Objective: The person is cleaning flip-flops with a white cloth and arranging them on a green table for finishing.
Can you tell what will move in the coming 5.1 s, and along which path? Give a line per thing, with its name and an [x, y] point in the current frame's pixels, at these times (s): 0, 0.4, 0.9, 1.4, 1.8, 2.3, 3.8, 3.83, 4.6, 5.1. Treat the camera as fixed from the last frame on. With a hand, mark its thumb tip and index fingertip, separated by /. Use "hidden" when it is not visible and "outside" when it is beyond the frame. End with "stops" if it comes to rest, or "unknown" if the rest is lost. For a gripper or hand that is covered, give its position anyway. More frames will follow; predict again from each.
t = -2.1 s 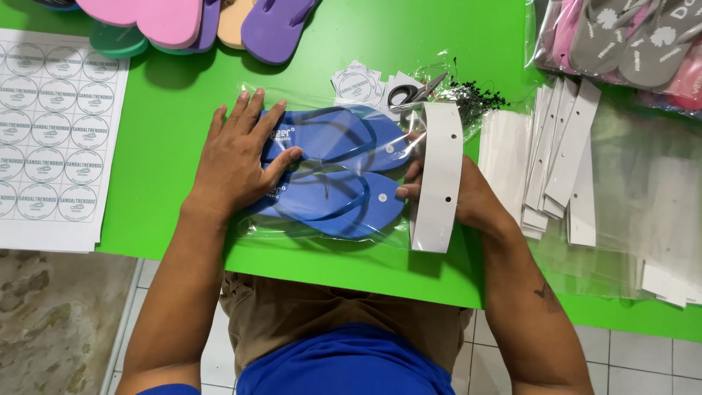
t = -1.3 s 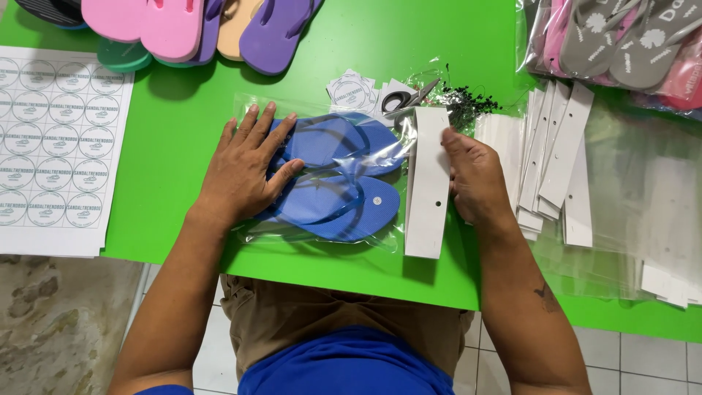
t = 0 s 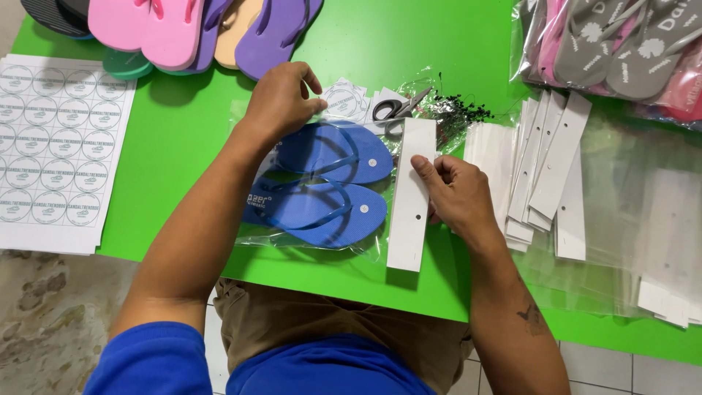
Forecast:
clear bag with blue flip-flops: [320, 184] [326, 180] [323, 181] [315, 182] [315, 182] [315, 182] [301, 174] [301, 175] [309, 184] [308, 185]
small square logo label: [342, 102] [345, 100] [342, 99] [383, 99] [424, 153] [416, 160] [450, 166] [446, 169] [365, 188] [359, 190]
left hand: [327, 106]/[317, 95] [336, 116]/[324, 93] [331, 119]/[324, 98] [367, 94]/[360, 101] [422, 131]/[417, 123] [402, 154]/[396, 155] [394, 244]/[411, 243] [393, 244]/[411, 243] [415, 245]/[427, 250] [421, 248]/[428, 253]
right hand: [414, 161]/[425, 183] [415, 158]/[426, 184] [414, 159]/[425, 184] [445, 144]/[452, 152] [435, 149]/[437, 151] [433, 151]/[438, 136] [466, 160]/[465, 172] [463, 163]/[462, 175] [379, 180]/[389, 188] [370, 196]/[379, 194]

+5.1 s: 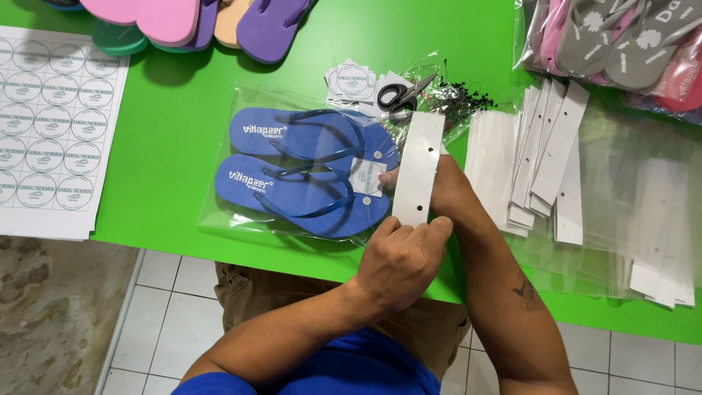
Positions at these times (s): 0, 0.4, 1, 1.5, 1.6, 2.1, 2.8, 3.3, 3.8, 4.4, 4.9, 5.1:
clear bag with blue flip-flops: [318, 170] [320, 169] [329, 180] [356, 197] [353, 188] [382, 186] [389, 192] [383, 190] [377, 184] [378, 196] [382, 185] [378, 177]
small square logo label: [367, 177] [368, 176] [368, 176] [394, 190] [392, 175] [402, 143] [401, 150] [392, 151] [385, 141] [392, 157] [390, 144] [383, 132]
left hand: [434, 232]/[441, 237] [444, 250]/[422, 215] [407, 119]/[394, 71] [417, 119]/[410, 127] [408, 99]/[401, 113] [364, 81]/[360, 96] [370, 98]/[361, 107] [371, 87]/[361, 110] [352, 84]/[348, 107] [370, 90]/[364, 109] [350, 76]/[349, 100] [344, 64]/[345, 92]
right hand: [378, 182]/[387, 181] [420, 154]/[431, 171] [424, 162]/[429, 136] [449, 145]/[441, 136] [482, 126]/[450, 136] [463, 125]/[466, 128] [466, 115]/[461, 123] [472, 107]/[464, 125] [455, 118]/[454, 129] [482, 108]/[463, 131] [473, 112]/[445, 130] [460, 121]/[437, 137]

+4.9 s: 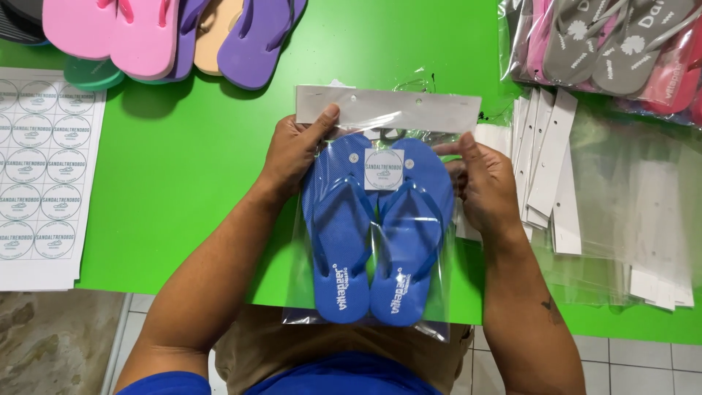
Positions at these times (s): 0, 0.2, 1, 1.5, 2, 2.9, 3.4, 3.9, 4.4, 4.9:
clear bag with blue flip-flops: [378, 214] [374, 206] [364, 184] [315, 109] [326, 121] [465, 50] [465, 4] [457, 15] [448, 26] [449, 17]
small square logo label: [384, 169] [376, 158] [363, 137] [284, 62] [298, 73] hidden hidden hidden hidden hidden
left hand: [340, 106]/[340, 129] [333, 96]/[335, 123] [309, 81]/[315, 107] [207, 59]/[220, 73] [219, 57]/[230, 79] [371, 157]/[370, 138] [369, 166]/[364, 149] stops
right hand: [467, 135]/[439, 152] [454, 144]/[431, 159] [477, 137]/[428, 155] [401, 192]/[390, 190] [378, 208]/[381, 186] [470, 111]/[460, 130] [462, 34]/[463, 45] [463, 40]/[460, 57] [472, 54]/[476, 66] [453, 75]/[465, 52]

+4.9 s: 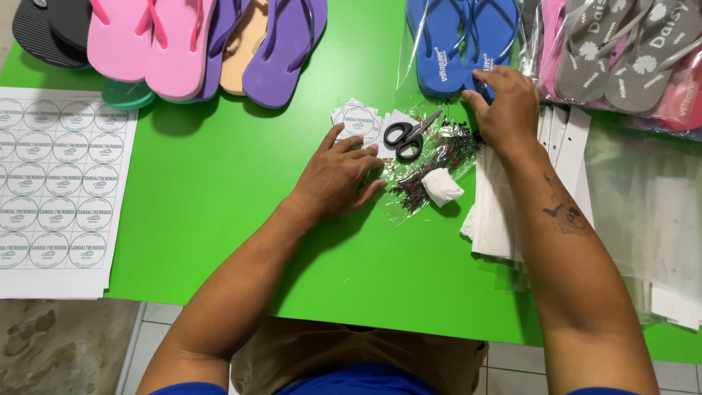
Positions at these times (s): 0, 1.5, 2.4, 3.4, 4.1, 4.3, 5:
pink flip-flop: [178, 42] [178, 42] [178, 42] [188, 42] [219, 43] [218, 41] [380, 66]
pink flip-flop: [118, 34] [118, 34] [118, 34] [126, 45] [161, 51] [169, 53] [169, 53]
left hand: [384, 187]/[381, 165] [375, 160]/[375, 147] [371, 153]/[364, 151] [177, 76]/[149, 90] [257, 78]/[208, 56] [250, 79]/[196, 56] [378, 144]/[343, 109]
right hand: [467, 94]/[478, 72] [383, 213]/[384, 192] [366, 221]/[363, 217] [363, 229]/[362, 220] [364, 231]/[363, 221] [363, 231]/[362, 221] [423, 206]/[432, 147]

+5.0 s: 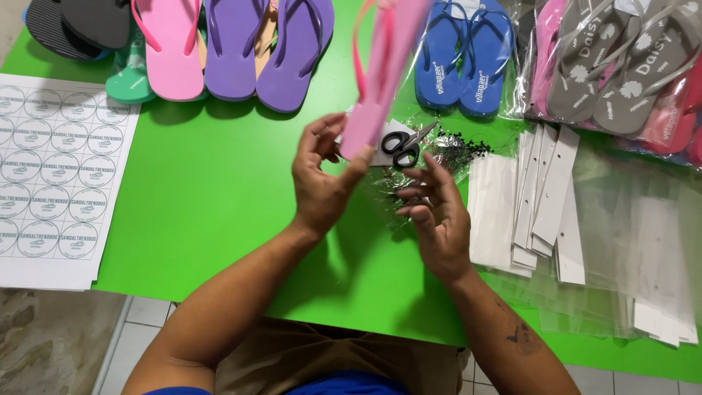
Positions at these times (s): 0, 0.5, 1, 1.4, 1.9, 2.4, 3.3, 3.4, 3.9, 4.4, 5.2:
pink flip-flop: [384, 68] [410, 161] [379, 180] [377, 184] [353, 175] [355, 181] [371, 225] [376, 220] [383, 218] [374, 203] [359, 183]
wadded white cloth: [438, 195] [438, 195] [438, 195] [438, 195] [438, 195] [448, 190] [417, 189] [421, 187] [443, 179] [434, 185] [400, 202]
left hand: [376, 149]/[344, 114] [358, 139]/[363, 112] [373, 148]/[368, 145] [371, 142]/[368, 138] [343, 127]/[339, 137] [352, 136]/[348, 146] [389, 184]/[377, 196] [393, 176]/[383, 193] [391, 182]/[397, 193] [378, 168]/[393, 172] [350, 143]/[359, 140]
right hand: [417, 211]/[427, 156] [388, 217]/[393, 203] [374, 230]/[376, 217] [373, 234]/[376, 229] [465, 168]/[463, 177] [439, 198]/[457, 197] [417, 193]/[411, 184] [419, 190]/[413, 178] [445, 181]/[441, 169] [438, 187]/[429, 181] [399, 208]/[400, 199]

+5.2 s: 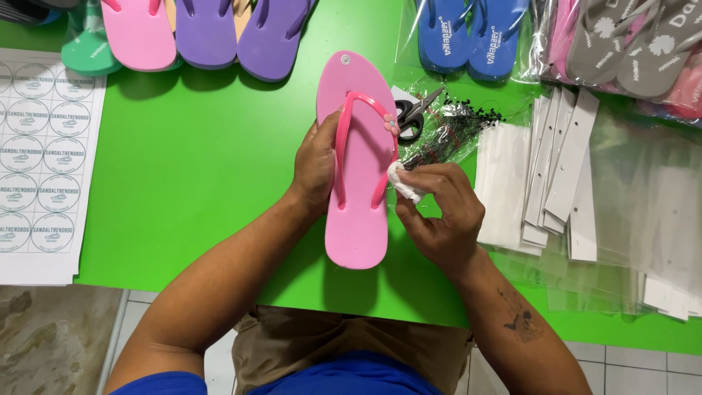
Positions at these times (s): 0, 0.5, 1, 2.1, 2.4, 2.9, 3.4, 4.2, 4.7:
pink flip-flop: [356, 159] [362, 163] [365, 164] [364, 166] [379, 172] [378, 173] [360, 155] [384, 225] [383, 223]
wadded white cloth: [404, 182] [406, 177] [427, 179] [371, 228] [415, 169] [393, 191] [366, 224] [433, 181] [454, 164]
left hand: [345, 114]/[356, 111] [362, 120]/[367, 112] [354, 111]/[372, 125] [344, 110]/[382, 127] [352, 121]/[390, 132] [342, 118]/[381, 122] [321, 101]/[362, 99] [434, 229]/[430, 194] [434, 226]/[424, 194]
right hand: [403, 188]/[404, 178] [407, 175]/[404, 164] [418, 181]/[419, 170] [367, 224]/[360, 218] [414, 176]/[414, 163] [392, 203]/[385, 182] [360, 227]/[359, 219] [414, 189]/[430, 171] [429, 161]/[447, 154]

